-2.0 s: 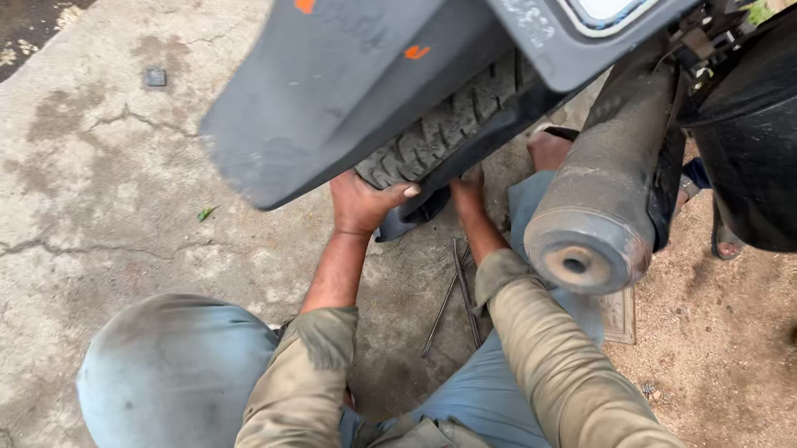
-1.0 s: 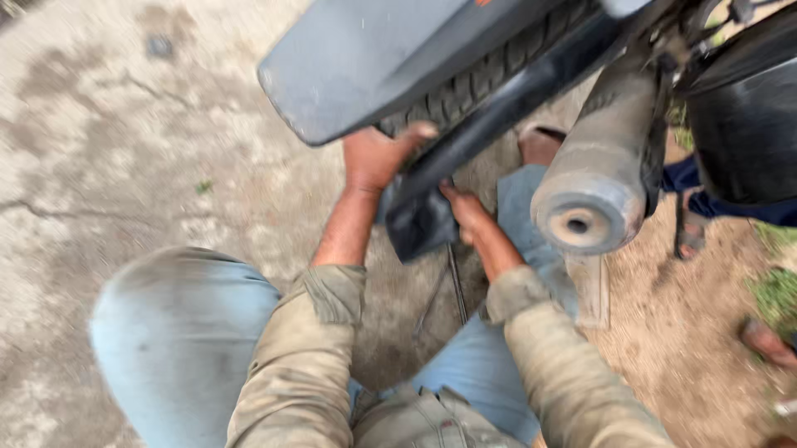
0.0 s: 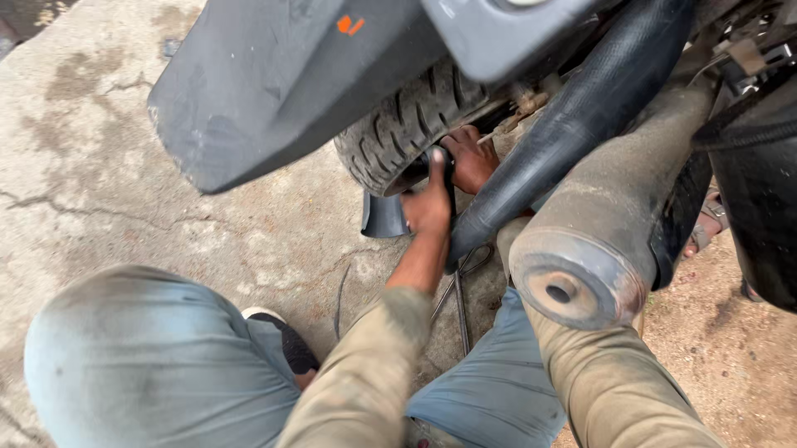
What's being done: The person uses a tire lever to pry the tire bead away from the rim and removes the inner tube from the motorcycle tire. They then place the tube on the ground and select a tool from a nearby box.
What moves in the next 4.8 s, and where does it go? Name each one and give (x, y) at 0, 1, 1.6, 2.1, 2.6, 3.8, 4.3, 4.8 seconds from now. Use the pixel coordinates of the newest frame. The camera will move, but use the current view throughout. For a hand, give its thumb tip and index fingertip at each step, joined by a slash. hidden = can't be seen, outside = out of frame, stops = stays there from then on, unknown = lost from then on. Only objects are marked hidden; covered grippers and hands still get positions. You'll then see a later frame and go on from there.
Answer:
black rubber inner tube: (504, 193) (478, 216) (493, 203) (497, 192) (439, 218) (449, 201) (464, 201) (464, 254)
motorcycle wheel with treaded tire: (411, 124) (411, 124) (411, 124) (411, 124) (411, 124) (377, 141) (414, 127) (370, 130)
left hand: (437, 155)/(404, 181) (426, 183)/(401, 193) (434, 175)/(403, 190) (435, 161)/(401, 178) (399, 203)/(342, 160) (380, 186)/(328, 115) (407, 175)/(350, 116) (398, 144)/(322, 89)
right hand: (453, 164)/(445, 140) (453, 180)/(437, 149) (448, 180)/(439, 152) (451, 164)/(453, 176) (494, 255)/(477, 265) (445, 267)/(456, 263) (435, 169)/(442, 168) (463, 293)/(453, 283)

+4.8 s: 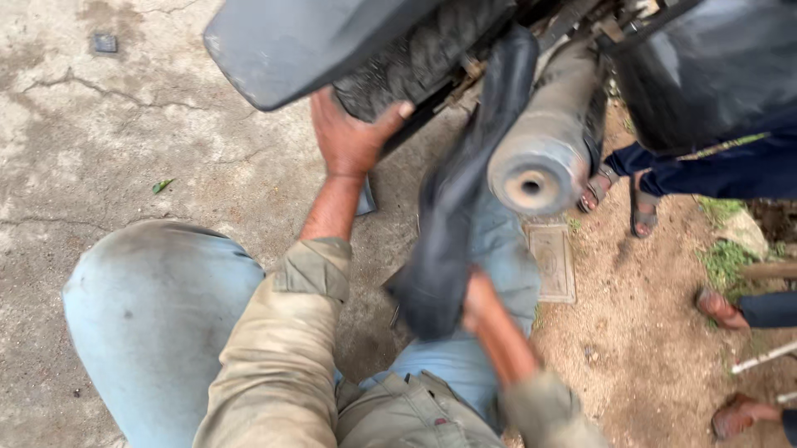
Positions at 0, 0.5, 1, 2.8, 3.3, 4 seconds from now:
black rubber inner tube: (451, 212) (403, 189) (399, 198) (388, 209) (412, 184) (350, 180)
motorcycle wheel with treaded tire: (411, 62) (349, 135) stops
left hand: (404, 102)/(331, 66) (370, 158)/(305, 153) (392, 207)/(371, 192) (400, 133)/(384, 137) (432, 227)/(427, 231) (331, 206)/(319, 194)
right hand: (456, 242)/(444, 241) (361, 282)/(357, 266) (371, 255)/(387, 230) (406, 217)/(395, 200) (469, 260)/(471, 260) (440, 258)/(450, 250)

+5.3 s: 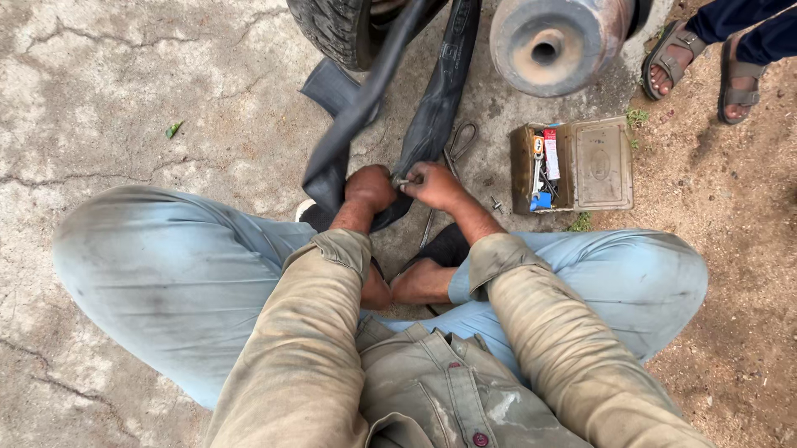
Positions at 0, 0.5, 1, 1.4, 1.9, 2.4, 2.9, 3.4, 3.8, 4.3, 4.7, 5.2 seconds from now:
black rubber inner tube: (380, 137) (379, 128) (381, 126) (390, 127) (393, 134) (407, 127) (403, 134) stops
small metal valve key: (496, 204) (496, 204) hidden hidden hidden (499, 220) (474, 172) (437, 159) (434, 161) (434, 164) stops
left hand: (392, 191)/(386, 182) (403, 179)/(400, 167) (407, 168)/(392, 152) (416, 167)/(414, 157) (420, 165)/(417, 154) (422, 173)/(418, 163) (423, 173)/(429, 160) (420, 174)/(423, 167) (420, 174)/(422, 167) (423, 175)/(424, 168) stops
right hand: (405, 188)/(412, 179) (412, 178)/(416, 166) (428, 155)/(427, 145) (430, 149)/(428, 145) (486, 158)/(478, 144) (491, 205)/(493, 204) (472, 173)/(480, 174) (446, 153)/(446, 144) (442, 156)/(444, 150) (443, 158)/(448, 163) (435, 154)/(449, 174) (434, 154)/(441, 168)

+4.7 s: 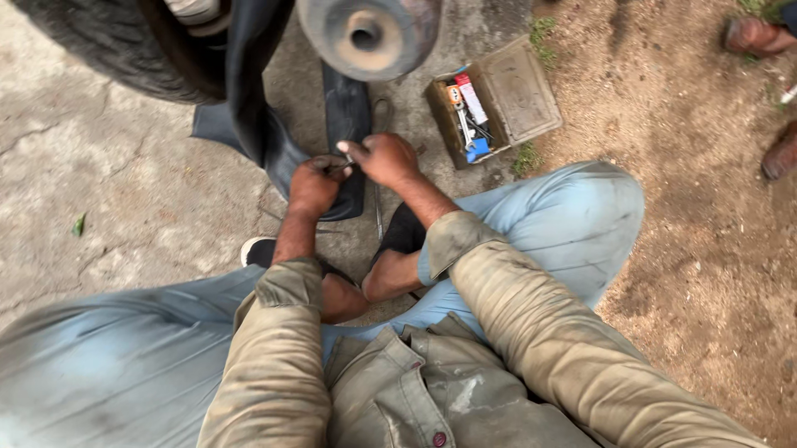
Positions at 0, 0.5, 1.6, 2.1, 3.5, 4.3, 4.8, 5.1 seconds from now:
black rubber inner tube: (305, 143) (309, 145) (293, 145) (280, 130) (294, 137) (341, 173) stops
tire lever with looped handle: (376, 193) (376, 193) (376, 193) (376, 193) (439, 162) (426, 161) stops
straight steel tire lever: hidden hidden hidden (388, 159) (444, 163) (460, 167) (478, 150) (461, 161)
small metal valve key: (347, 161) (346, 164) (356, 177) (399, 159) hidden hidden hidden hidden
left hand: (350, 172)/(345, 165) (348, 173)/(343, 167) (340, 176)/(345, 173) (284, 179)/(281, 176) (331, 195)/(331, 178) (389, 148)/(381, 151) (389, 171)/(390, 181) (421, 185)/(430, 156)
right hand: (347, 147)/(371, 160) (343, 149)/(358, 159) (352, 164)/(357, 181) (398, 150)/(399, 154) (421, 131)/(433, 124) (444, 164)/(447, 162) (474, 156)/(475, 150) (454, 174)/(452, 170)

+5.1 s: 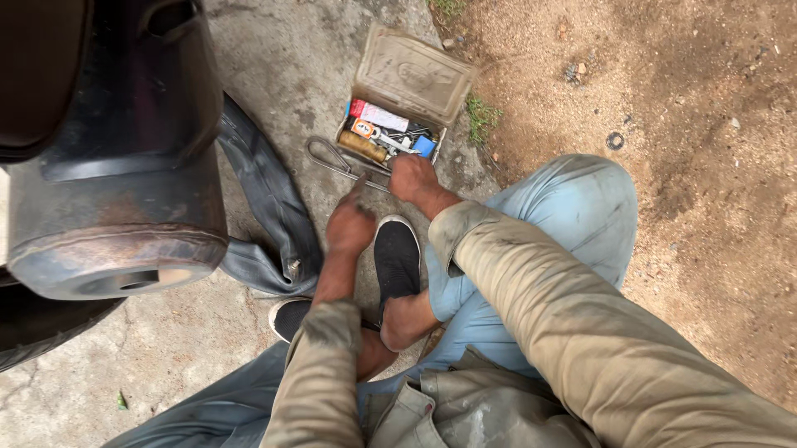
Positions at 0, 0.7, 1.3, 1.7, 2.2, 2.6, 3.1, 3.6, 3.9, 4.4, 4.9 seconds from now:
left hand: (366, 212)/(361, 180) (390, 224)/(371, 197) (361, 228)/(340, 206) (355, 227)/(334, 208) (357, 231)/(340, 216) (355, 235)/(338, 222) (354, 237)/(339, 224) (356, 232)/(342, 221) (355, 232)/(340, 220) (357, 232)/(341, 222) (359, 227)/(342, 216)
right hand: (398, 177)/(396, 173) (415, 147)/(398, 133) (420, 149)/(405, 136) (407, 147)/(402, 136) (408, 144)/(402, 137) (409, 134)/(405, 130) (422, 141)/(418, 139) (402, 147)/(403, 135) (397, 146)/(400, 139) (405, 150)/(410, 145) (396, 149)/(385, 135)

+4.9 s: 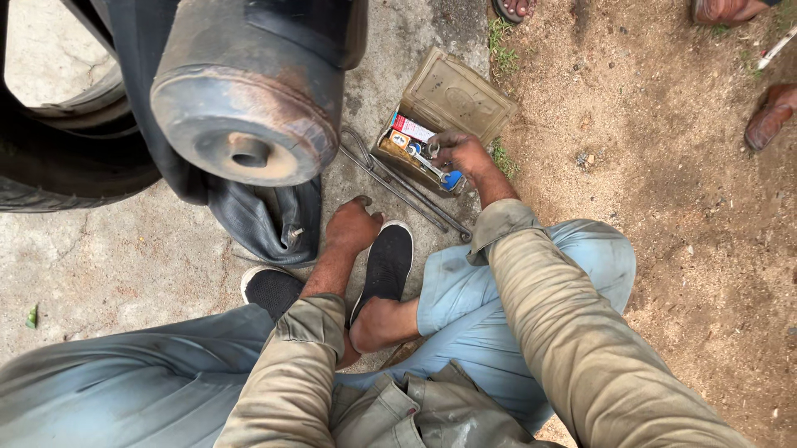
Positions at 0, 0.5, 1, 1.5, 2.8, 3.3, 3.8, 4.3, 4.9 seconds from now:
left hand: (381, 216)/(366, 201) (383, 218)/(371, 196) (375, 221)/(363, 202) (375, 221)/(360, 205) (378, 212)/(364, 197) (378, 207)/(365, 191) (384, 200)/(371, 181) (377, 203)/(375, 204) (374, 203)/(371, 201)
right hand: (436, 157)/(431, 141) (444, 154)/(445, 154) (451, 154)/(452, 166) (444, 151)/(441, 159) (441, 138)/(437, 149) (451, 133)/(443, 140) (423, 164)/(420, 164) (390, 185)/(387, 184) (442, 165)/(430, 154)

